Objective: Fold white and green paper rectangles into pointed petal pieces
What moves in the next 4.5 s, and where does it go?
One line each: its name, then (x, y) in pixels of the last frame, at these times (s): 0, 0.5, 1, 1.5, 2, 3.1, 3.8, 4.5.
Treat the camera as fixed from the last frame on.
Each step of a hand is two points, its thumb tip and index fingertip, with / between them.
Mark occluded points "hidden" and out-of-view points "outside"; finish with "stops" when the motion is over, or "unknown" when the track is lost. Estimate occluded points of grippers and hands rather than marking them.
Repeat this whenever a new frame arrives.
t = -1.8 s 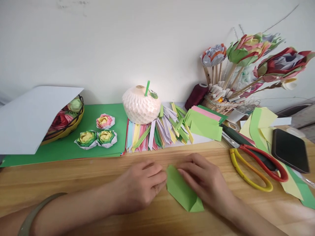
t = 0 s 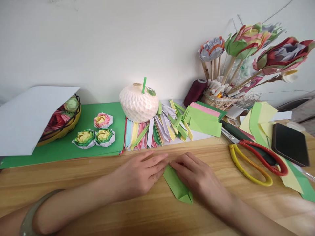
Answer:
light green folded paper petal: (177, 184) (180, 178) (168, 163) (167, 162) (167, 160) (167, 161) (168, 158) (168, 162)
left hand: (160, 175)/(168, 168) (158, 173)/(165, 167) (157, 173)/(158, 173) (156, 165)/(156, 171) (157, 164)/(157, 169) (156, 162)/(155, 168) (166, 165)/(162, 166) (154, 167)/(155, 165)
right hand: (176, 169)/(170, 169) (190, 166)/(181, 167) (185, 165)/(179, 165) (182, 168)/(178, 168) (180, 164)/(180, 170) (180, 162)/(181, 168) (184, 171)/(172, 170) (193, 175)/(179, 177)

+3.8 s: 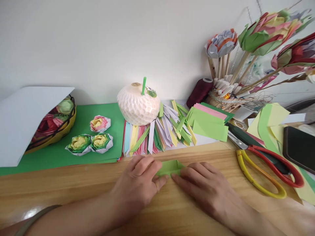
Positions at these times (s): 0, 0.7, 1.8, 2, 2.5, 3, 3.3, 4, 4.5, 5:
light green folded paper petal: (170, 167) (169, 172) (169, 197) (170, 182) (168, 180) (170, 180) (169, 179) (169, 175) stops
left hand: (167, 175)/(163, 175) (154, 178)/(155, 174) (161, 182)/(167, 171) (165, 189)/(168, 179) (156, 173)/(161, 178) (157, 183)/(157, 186) (158, 180)/(157, 185) (160, 177)/(158, 182) (158, 172)/(156, 178) (158, 171)/(155, 178)
right hand: (187, 184)/(174, 179) (198, 188)/(182, 188) (177, 186)/(166, 180) (177, 179)/(171, 172) (181, 180)/(175, 178) (186, 185)/(184, 180) (184, 183)/(181, 184) (181, 175)/(182, 182) stops

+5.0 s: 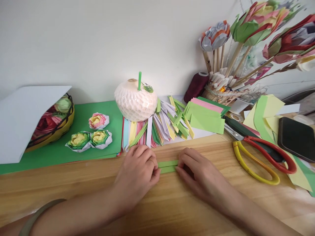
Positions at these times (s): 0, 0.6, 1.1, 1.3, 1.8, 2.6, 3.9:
left hand: (157, 164)/(155, 171) (160, 163)/(161, 167) (162, 187)/(170, 173) (165, 191)/(169, 174) (168, 193)/(168, 176) (164, 189)/(164, 177) (158, 165)/(157, 172)
right hand: (180, 165)/(181, 174) (180, 165)/(180, 173) (182, 164)/(182, 170) (182, 164)/(182, 169) (183, 162)/(183, 166) (184, 199)/(173, 159) (177, 165)/(179, 172)

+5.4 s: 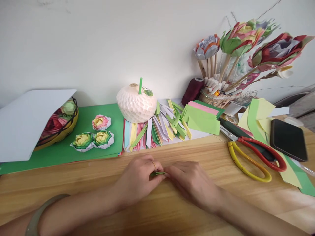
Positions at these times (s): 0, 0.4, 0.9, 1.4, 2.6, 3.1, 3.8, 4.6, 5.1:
light green folded paper petal: (161, 174) (167, 168) (172, 157) (170, 167) (169, 141) (166, 114) stops
light green paper rectangle: (202, 121) (202, 121) (202, 121) (202, 121) (202, 121) (199, 118) (200, 120) (182, 139) (168, 160)
left hand: (162, 172)/(161, 177) (155, 166)/(160, 173) (152, 160)/(153, 162) (153, 167)/(164, 165) (145, 148)/(147, 160) (150, 155)/(152, 164) (155, 160)/(156, 168) (159, 170)/(165, 164) (157, 166)/(158, 169)
right hand: (170, 172)/(170, 182) (176, 169)/(171, 175) (185, 161)/(186, 170) (185, 167)/(173, 166) (194, 136)/(188, 142) (201, 123)/(203, 117) (220, 123)/(214, 118) (207, 153)/(194, 148) (181, 165)/(180, 170)

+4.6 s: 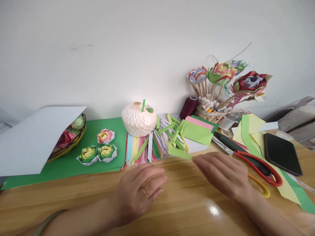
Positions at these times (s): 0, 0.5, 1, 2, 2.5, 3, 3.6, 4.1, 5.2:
light green paper rectangle: (181, 153) (168, 174) (168, 174) (169, 174) (170, 174) (170, 174) (171, 171) (170, 173) (173, 173)
left hand: (160, 184)/(166, 178) (158, 180)/(159, 183) (157, 177)/(160, 186) (152, 175)/(155, 183) (153, 174)/(155, 183) (157, 174)/(164, 176) (162, 186)/(168, 177) (156, 195)/(160, 180) (155, 195)/(160, 181)
right hand: (204, 167)/(192, 162) (181, 179)/(180, 185) (184, 173)/(188, 179) (183, 168)/(185, 171) (183, 167)/(186, 171) (183, 166)/(185, 169) (171, 233)/(168, 175) (183, 209)/(183, 170) (198, 186)/(188, 170)

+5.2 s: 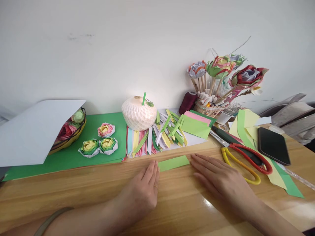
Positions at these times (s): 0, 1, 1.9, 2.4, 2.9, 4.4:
light green paper rectangle: (173, 163) (168, 176) (173, 163) stops
left hand: (156, 184)/(160, 171) (160, 171)/(162, 173) (164, 181)/(166, 181) (163, 182)/(167, 180) (164, 183)/(166, 182) (165, 182)/(166, 184)
right hand: (196, 175)/(187, 160) (175, 199)/(164, 177) (174, 177)/(176, 182) (176, 175)/(177, 180) stops

